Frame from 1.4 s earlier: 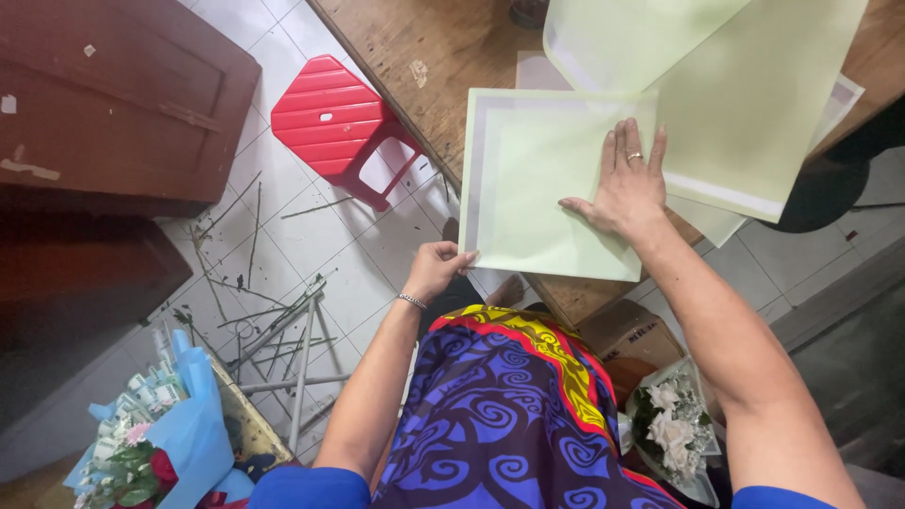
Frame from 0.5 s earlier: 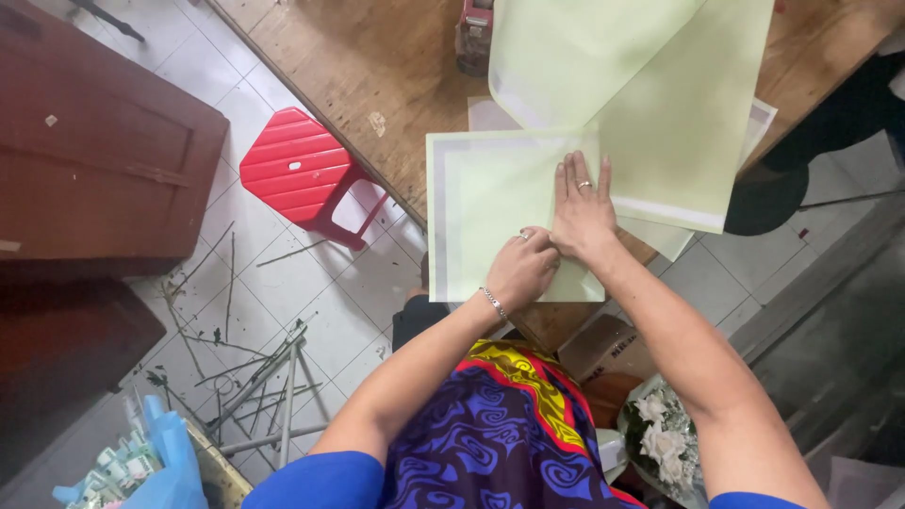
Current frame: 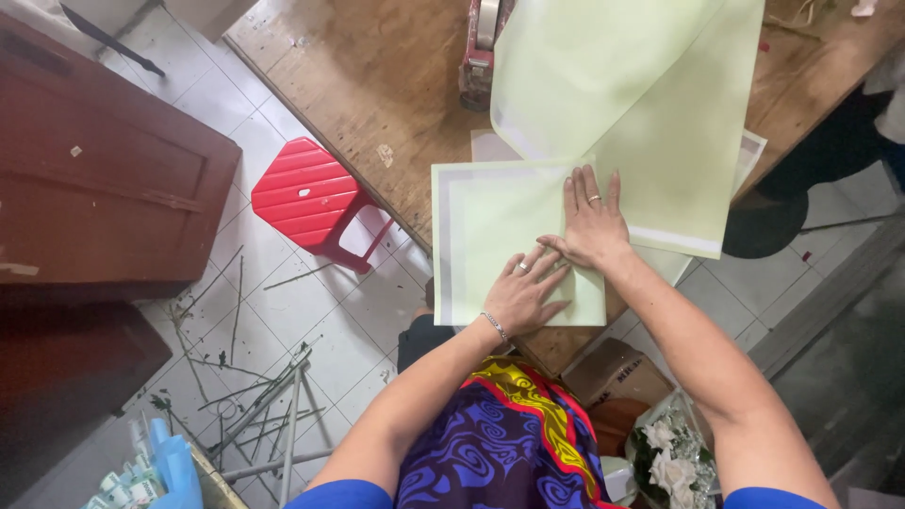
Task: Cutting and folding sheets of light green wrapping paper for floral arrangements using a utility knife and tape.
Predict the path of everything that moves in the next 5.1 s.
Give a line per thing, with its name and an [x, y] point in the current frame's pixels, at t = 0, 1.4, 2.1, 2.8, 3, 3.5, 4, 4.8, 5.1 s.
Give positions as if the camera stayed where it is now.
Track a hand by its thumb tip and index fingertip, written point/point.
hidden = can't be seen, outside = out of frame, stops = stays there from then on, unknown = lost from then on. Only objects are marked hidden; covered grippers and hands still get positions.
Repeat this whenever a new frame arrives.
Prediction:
left hand: [568, 298]/[569, 267] [572, 318]/[573, 270] [572, 317]/[567, 270] [579, 318]/[590, 275] [579, 318]/[589, 275] [582, 318]/[601, 282] [580, 319]/[601, 284] unknown
right hand: [536, 239]/[569, 182] [516, 238]/[557, 187] [517, 258]/[549, 202] [551, 227]/[573, 181] [581, 243]/[606, 211] [589, 311]/[618, 317] [604, 314]/[603, 318] [556, 339]/[599, 291] [566, 353]/[607, 304]

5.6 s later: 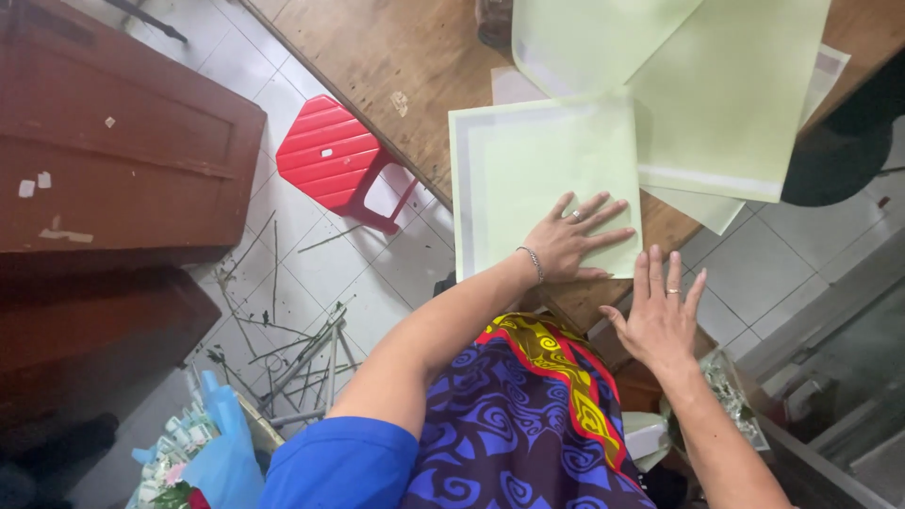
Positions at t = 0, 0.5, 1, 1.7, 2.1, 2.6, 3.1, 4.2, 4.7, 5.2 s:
folded light green wrapping paper sheet: [544, 191] [544, 184] [542, 187] [534, 185] [533, 186] [539, 188] [545, 194] [523, 193] hidden hidden
left hand: [606, 270]/[634, 229] [627, 243]/[645, 195] [656, 155]/[648, 107] [657, 145]/[643, 80] [658, 145]/[643, 79] [662, 118]/[644, 19] [661, 71]/outside [448, 241]/[455, 241] unknown
right hand: [597, 311]/[641, 255] [595, 310]/[640, 257] [594, 309]/[639, 255] [594, 218]/[639, 168] [597, 255]/[640, 200] [603, 297]/[640, 252] [620, 301]/[645, 273] [620, 57]/[628, 53] outside outside

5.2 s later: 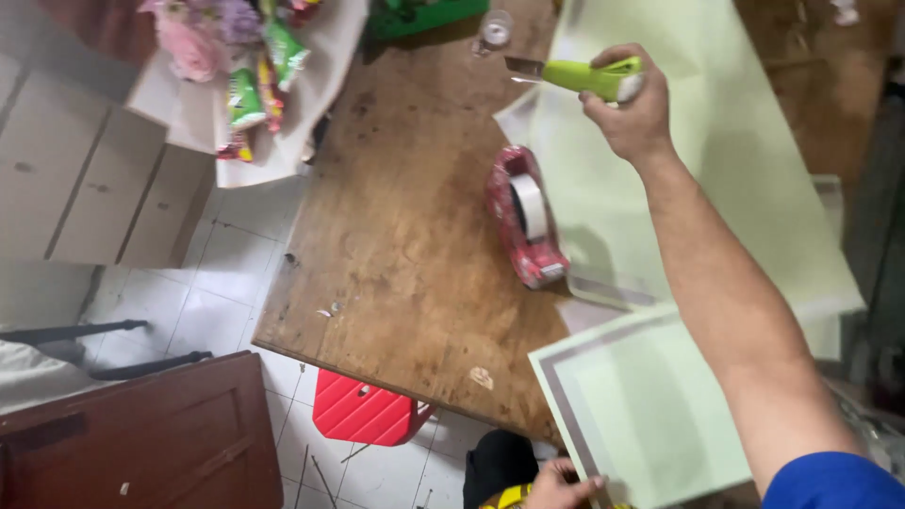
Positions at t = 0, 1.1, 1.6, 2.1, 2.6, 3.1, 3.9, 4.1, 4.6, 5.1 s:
lime green utility knife: [583, 76] outside outside outside outside outside outside outside outside outside
right hand: [589, 106]/[598, 83] outside outside outside outside outside outside outside outside outside/[847, 504]

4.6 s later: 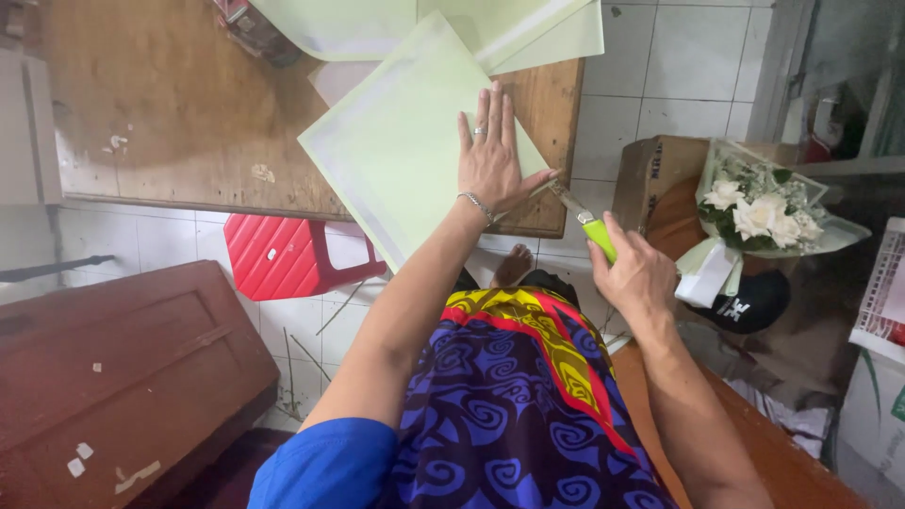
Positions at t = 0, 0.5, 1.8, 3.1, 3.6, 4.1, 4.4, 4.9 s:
lime green utility knife: [593, 226] [588, 213] [575, 179] [566, 162] [565, 157] [559, 152] [555, 149] [547, 136]
left hand: [561, 167]/[506, 94] [563, 170]/[508, 95] [530, 104]/[487, 56] [523, 75]/[465, 29] stops
right hand: [590, 242]/[606, 209] [589, 231]/[605, 198] [577, 199]/[588, 164] [567, 180]/[580, 145] [563, 175]/[581, 144] [557, 170]/[578, 130] [554, 167]/[573, 127] [547, 154]/[566, 115]

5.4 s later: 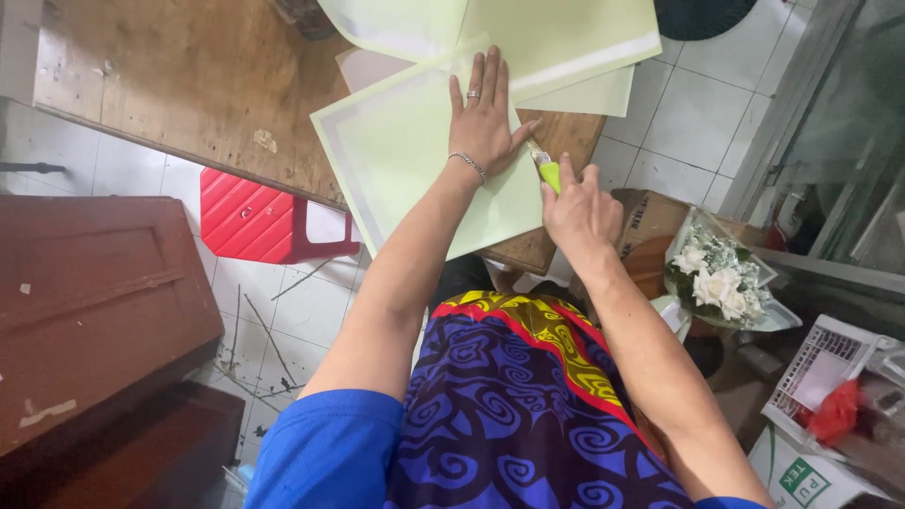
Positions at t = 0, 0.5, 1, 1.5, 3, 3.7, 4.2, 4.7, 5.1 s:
folded light green wrapping paper sheet: [430, 157] [429, 158] [428, 165] [425, 166] [424, 184] [423, 173] stops
lime green utility knife: [547, 170] [541, 157] [541, 156] [533, 145] [536, 194] [536, 200] [535, 197] [532, 181] [532, 171]
left hand: [541, 119]/[502, 61] [538, 115]/[501, 60] [535, 129]/[498, 43] [535, 132]/[497, 46] [513, 106]/[512, 85] [524, 141]/[524, 91] [540, 173]/[524, 89] [538, 160]/[525, 94] [538, 158]/[525, 94]
right hand: [542, 185]/[569, 152] [538, 173]/[564, 140] [536, 172]/[564, 139] [528, 162]/[557, 131] [529, 214]/[557, 184] [528, 221]/[557, 191] [525, 219]/[555, 189] [524, 203]/[550, 176] [523, 195]/[549, 168]

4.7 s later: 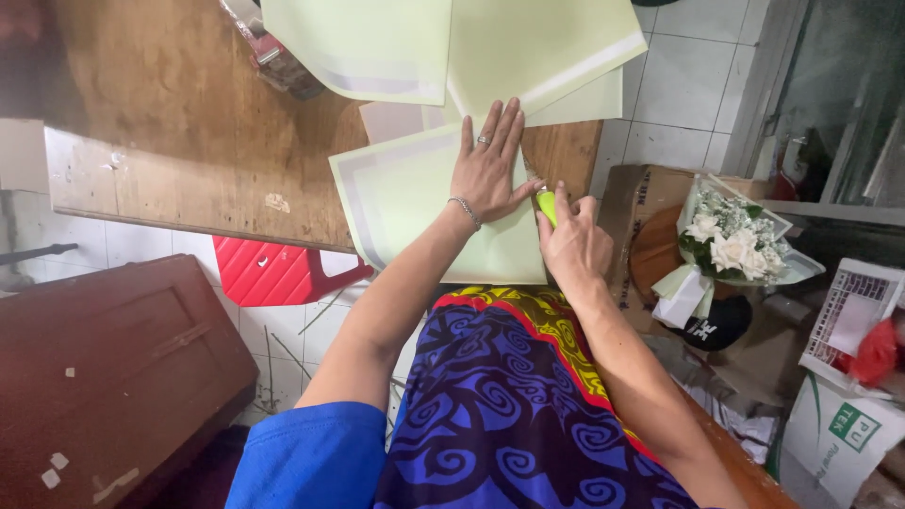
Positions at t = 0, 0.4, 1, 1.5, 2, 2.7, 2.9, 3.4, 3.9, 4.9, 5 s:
folded light green wrapping paper sheet: [437, 206] [437, 205] [437, 204] [439, 204] [440, 213] [430, 218] [432, 219] [431, 219] [392, 137] [491, 117] [509, 112]
lime green utility knife: [546, 201] [544, 191] [538, 166] [539, 150] [495, 32] [500, 50] [500, 50] [500, 50] [500, 50] hidden hidden
left hand: [547, 179]/[523, 116] [547, 177]/[523, 116] [544, 175]/[521, 114] [540, 171]/[509, 108] [518, 169]/[507, 124] [470, 148]/[459, 116] [463, 146]/[450, 116] [466, 137]/[449, 117] [499, 223]/[460, 169] [403, 260]/[409, 256] [400, 262]/[405, 258]
right hand: [539, 219]/[560, 189] [538, 212]/[557, 181] [536, 191]/[554, 155] [536, 171]/[558, 142] [499, 59]/[526, 32] [499, 198]/[529, 173] [488, 178]/[523, 153] [501, 147]/[498, 148] [464, 199]/[490, 194] [672, 78]/[653, 59] [702, 75]/[688, 56]

